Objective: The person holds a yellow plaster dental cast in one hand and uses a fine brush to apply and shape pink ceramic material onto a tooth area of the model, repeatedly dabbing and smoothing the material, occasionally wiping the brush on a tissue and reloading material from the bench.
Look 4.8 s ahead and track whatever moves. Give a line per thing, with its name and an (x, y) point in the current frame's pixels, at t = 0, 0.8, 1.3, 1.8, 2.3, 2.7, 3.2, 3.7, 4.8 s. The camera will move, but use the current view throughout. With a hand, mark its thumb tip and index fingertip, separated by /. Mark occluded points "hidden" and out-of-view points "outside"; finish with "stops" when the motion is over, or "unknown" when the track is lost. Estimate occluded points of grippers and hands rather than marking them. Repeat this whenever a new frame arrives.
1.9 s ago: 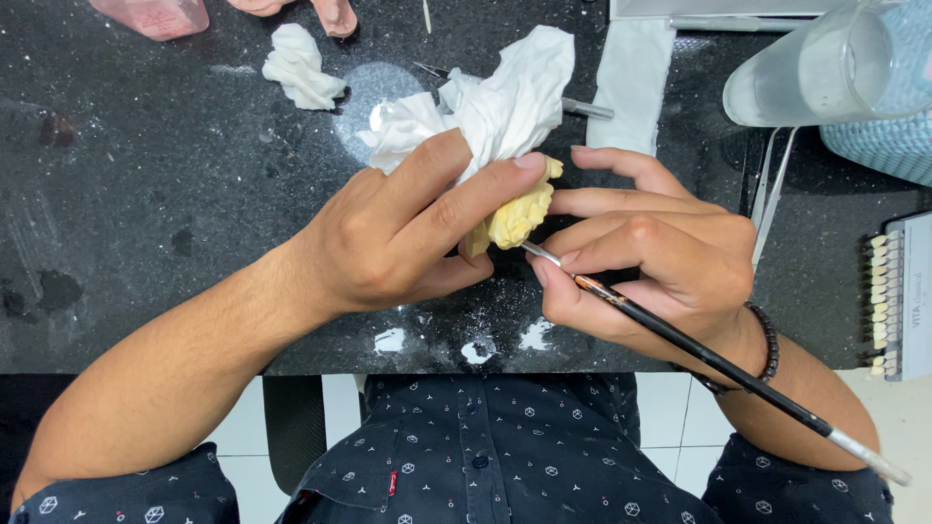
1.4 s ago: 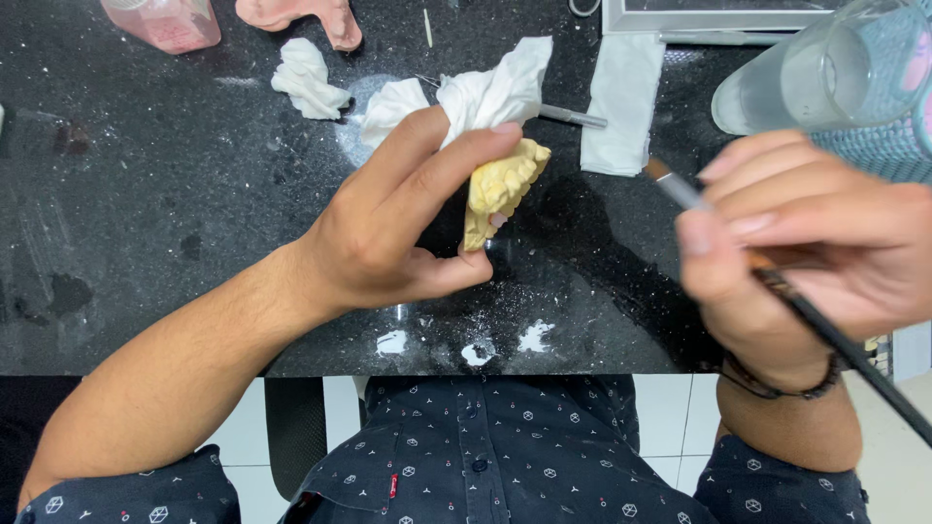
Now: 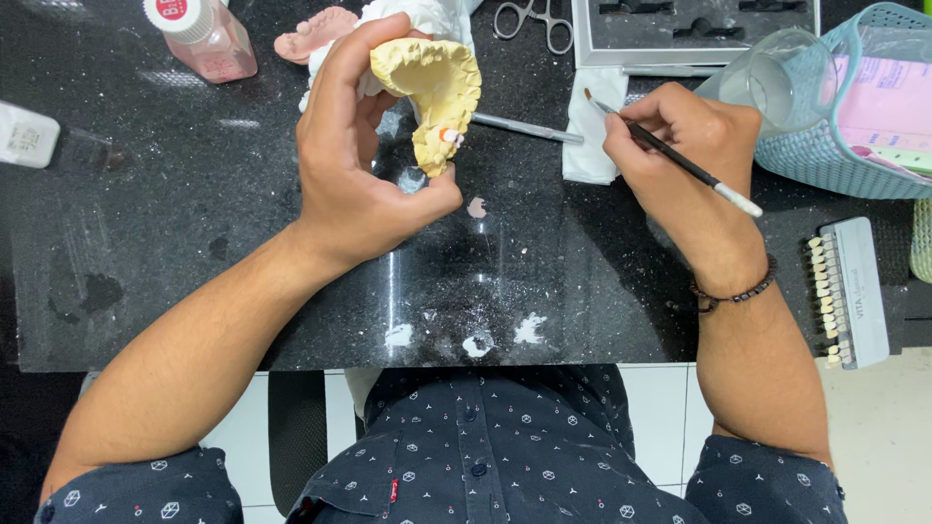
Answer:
yellow plaster dental cast: (437, 95) (500, 173) (503, 184) (507, 186) (506, 187) (507, 186) (508, 187) (509, 187) (501, 171)
fine black-handled brush: (673, 154) (646, 258) (669, 254) (663, 262) (664, 263) (661, 268) (666, 269) (668, 272) (652, 289)
large crumpled white tissue: (415, 20) (485, 100) (489, 114) (495, 112) (492, 113) (493, 112) (495, 113) (495, 114) (485, 102)
left hand: (449, 160)/(394, 38) (468, 226)/(506, 133) (467, 226)/(514, 150) (472, 224)/(516, 149) (471, 222)/(515, 151) (472, 222)/(517, 150) (473, 223)/(518, 147) (470, 224)/(519, 147) (481, 225)/(505, 128)
right hand: (617, 119)/(627, 120) (531, 219)/(540, 205) (539, 213)/(562, 218) (531, 213)/(559, 220) (528, 214)/(555, 221) (529, 215)/(555, 222) (529, 215)/(557, 222) (531, 215)/(560, 221) (530, 225)/(559, 224)

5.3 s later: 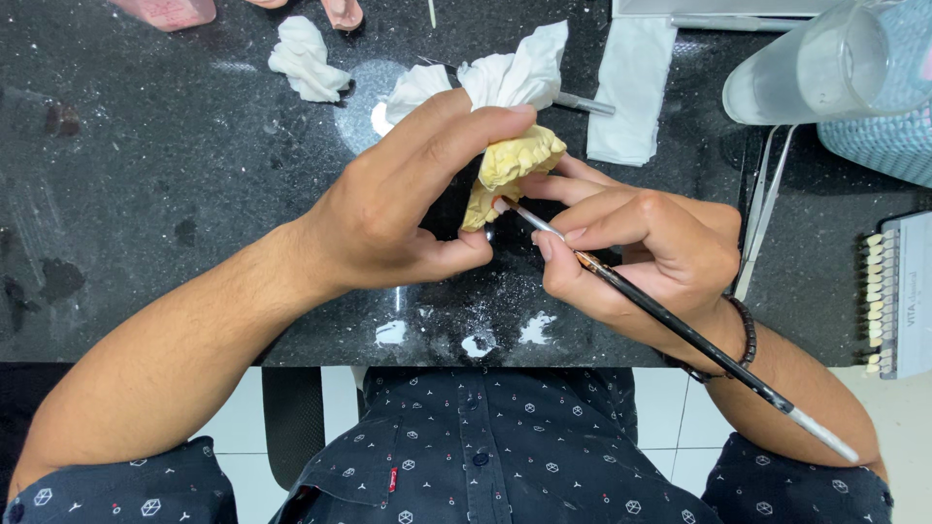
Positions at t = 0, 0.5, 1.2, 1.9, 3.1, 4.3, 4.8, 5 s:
yellow plaster dental cast: (510, 166) (510, 164) (513, 164) (510, 166) (522, 197) (521, 193) (528, 204) (528, 205)
fine black-handled brush: (679, 327) (673, 332) (689, 330) (699, 313) (703, 330) (726, 292) (728, 300) (726, 301)
large crumpled white tissue: (492, 77) (492, 75) (494, 74) (487, 74) (491, 95) (492, 94) (502, 100) (501, 101)
left hand: (487, 222)/(515, 122) (485, 221)/(512, 119) (482, 222)/(520, 113) (486, 221)/(509, 114) (480, 223)/(537, 162) (482, 225)/(526, 152) (476, 210)/(527, 168) (476, 203)/(533, 168)
right hand: (542, 235)/(579, 237) (537, 231)/(577, 235) (552, 233)/(589, 231) (549, 232)/(582, 225) (548, 240)/(587, 233) (554, 228)/(586, 218) (552, 223)/(581, 218) (546, 223)/(574, 217)

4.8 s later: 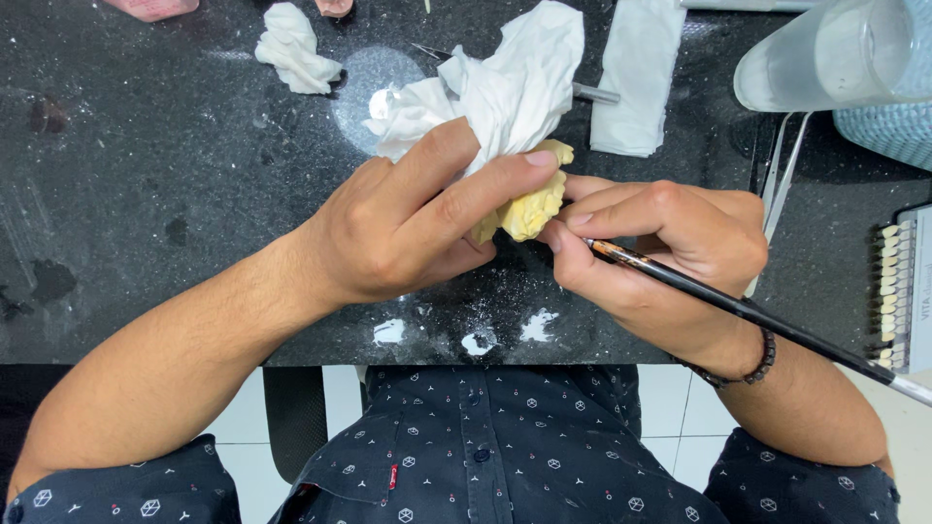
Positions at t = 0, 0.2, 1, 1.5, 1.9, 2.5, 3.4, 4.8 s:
yellow plaster dental cast: (527, 204) (527, 205) (525, 201) (491, 146) (501, 171) (474, 129) (418, 84) (410, 33)
fine black-handled brush: (735, 306) (734, 306) (742, 306) (786, 304) (831, 302) outside (778, 282) (687, 169)
large crumpled white tissue: (498, 95) (498, 95) (493, 95) (470, 36) (463, 63) (404, 17) outside (319, 36)
left hand: (474, 208)/(525, 168) (474, 202)/(530, 167) (475, 209)/(526, 161) (480, 209)/(474, 74) (484, 226)/(485, 110) (486, 209)/(418, 44) (471, 175)/(327, 4) (458, 150)/outside
right hand: (552, 223)/(582, 218) (546, 223)/(575, 217) (567, 237)/(600, 234) outside (630, 237)/(660, 226) outside (716, 200)/(721, 189) (553, 184)/(571, 170)

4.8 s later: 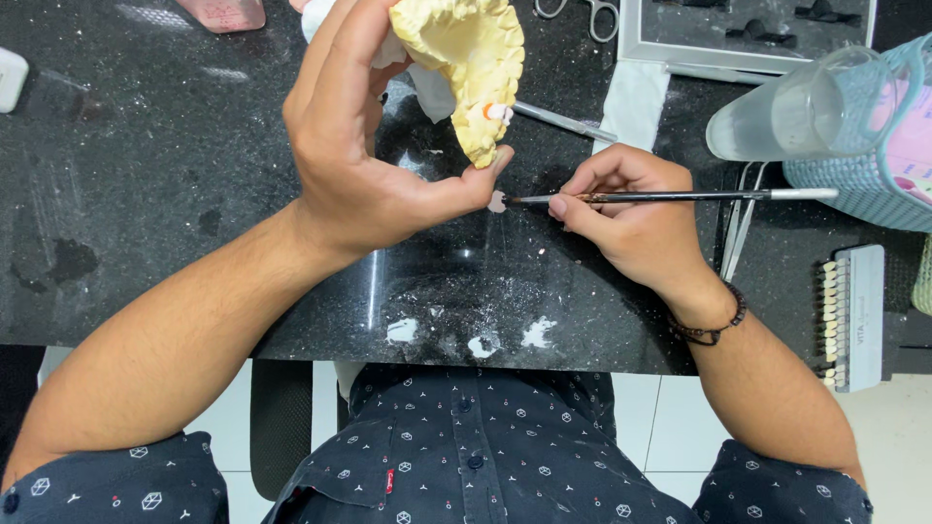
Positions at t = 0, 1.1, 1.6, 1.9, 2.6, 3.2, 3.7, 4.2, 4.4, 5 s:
yellow plaster dental cast: (475, 61) (483, 77) (485, 81) (494, 89) (505, 99) stops
fine black-handled brush: (670, 196) (659, 203) (690, 195) (700, 203) (655, 244) (657, 241) (659, 241) (675, 231) (673, 223) (673, 209)
large crumpled white tissue: (400, 55) (411, 66) (409, 57) (414, 61) (432, 78) stops
left hand: (493, 161)/(408, 11) (497, 168)/(421, 20) (505, 164)/(441, 26) (504, 165)/(454, 31) (507, 177)/(470, 35) stops
right hand: (556, 203)/(572, 192) (543, 207)/(557, 196) (578, 190)/(595, 181) (588, 191)/(606, 186) (554, 220)/(559, 208) (549, 222)/(559, 206) (551, 221)/(557, 205) (554, 210)/(571, 204) (553, 206)/(571, 200) (560, 203)/(571, 195)

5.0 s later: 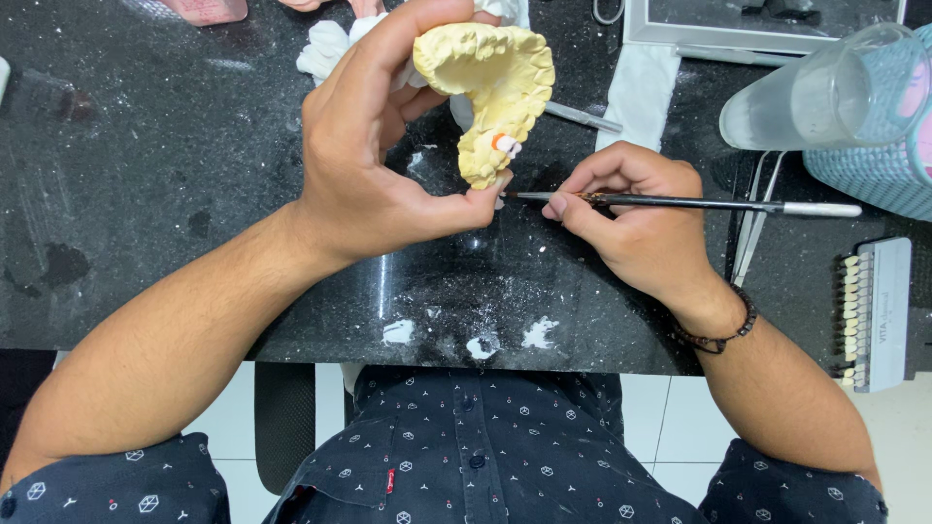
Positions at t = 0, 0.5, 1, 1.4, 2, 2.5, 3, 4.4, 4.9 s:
yellow plaster dental cast: (497, 93) (525, 125) (536, 151) (537, 154) (537, 158) (537, 158) (537, 172) stops
fine black-handled brush: (681, 202) (743, 272) (697, 288) (702, 292) (701, 293) (697, 299) (677, 315) (665, 324) (667, 324)
large crumpled white tissue: (417, 74) (512, 34) (509, 61) (510, 64) (510, 68) (511, 68) (508, 80) (517, 82) (519, 84)
left hand: (504, 171)/(458, 28) (513, 201)/(504, 67) (512, 212)/(534, 88) (514, 215)/(541, 90) (514, 218)/(539, 96) (513, 212)/(540, 96) (495, 209)/(553, 131) (506, 224)/(553, 121) (506, 226)/(548, 124)
right hand: (562, 197)/(573, 188) (646, 236)/(662, 216) (586, 237)/(614, 222) (591, 236)/(620, 226) (585, 231)/(620, 226) (581, 235)/(612, 228) (567, 241)/(599, 235) (560, 251)/(587, 242) (558, 250)/(586, 242)

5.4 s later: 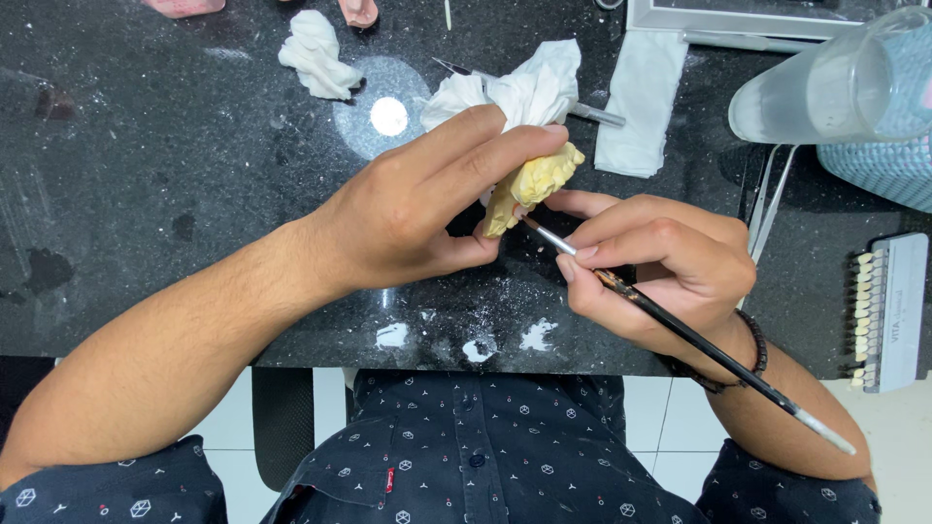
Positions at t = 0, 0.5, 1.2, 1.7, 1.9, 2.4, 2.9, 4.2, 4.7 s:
yellow plaster dental cast: (532, 183) (531, 186) (534, 185) (532, 171) (535, 174) (531, 179) (534, 190) (533, 190) (467, 63)
fine black-handled brush: (687, 333) (678, 334) (688, 331) (705, 319) (712, 322) (702, 327) (707, 324) (703, 332) hidden
large crumpled white tissue: (514, 92) (513, 96) (515, 95) (505, 79) (512, 81) (512, 84) (516, 99) (515, 99) (363, 53)
left hand: (498, 222)/(559, 137) (495, 225)/(556, 143) (496, 227)/(555, 140) (509, 238)/(540, 96) (508, 237)/(545, 109) (504, 238)/(548, 125) (501, 236)/(561, 144) (504, 242)/(557, 143) (488, 150)/(411, 11)
right hand: (559, 256)/(586, 247) (555, 252)/(578, 243) (566, 254)/(587, 242) (588, 254)/(608, 237) (581, 252)/(604, 242) (570, 253)/(593, 241) (567, 254)/(587, 238) (573, 257)/(590, 245) outside/(931, 141)

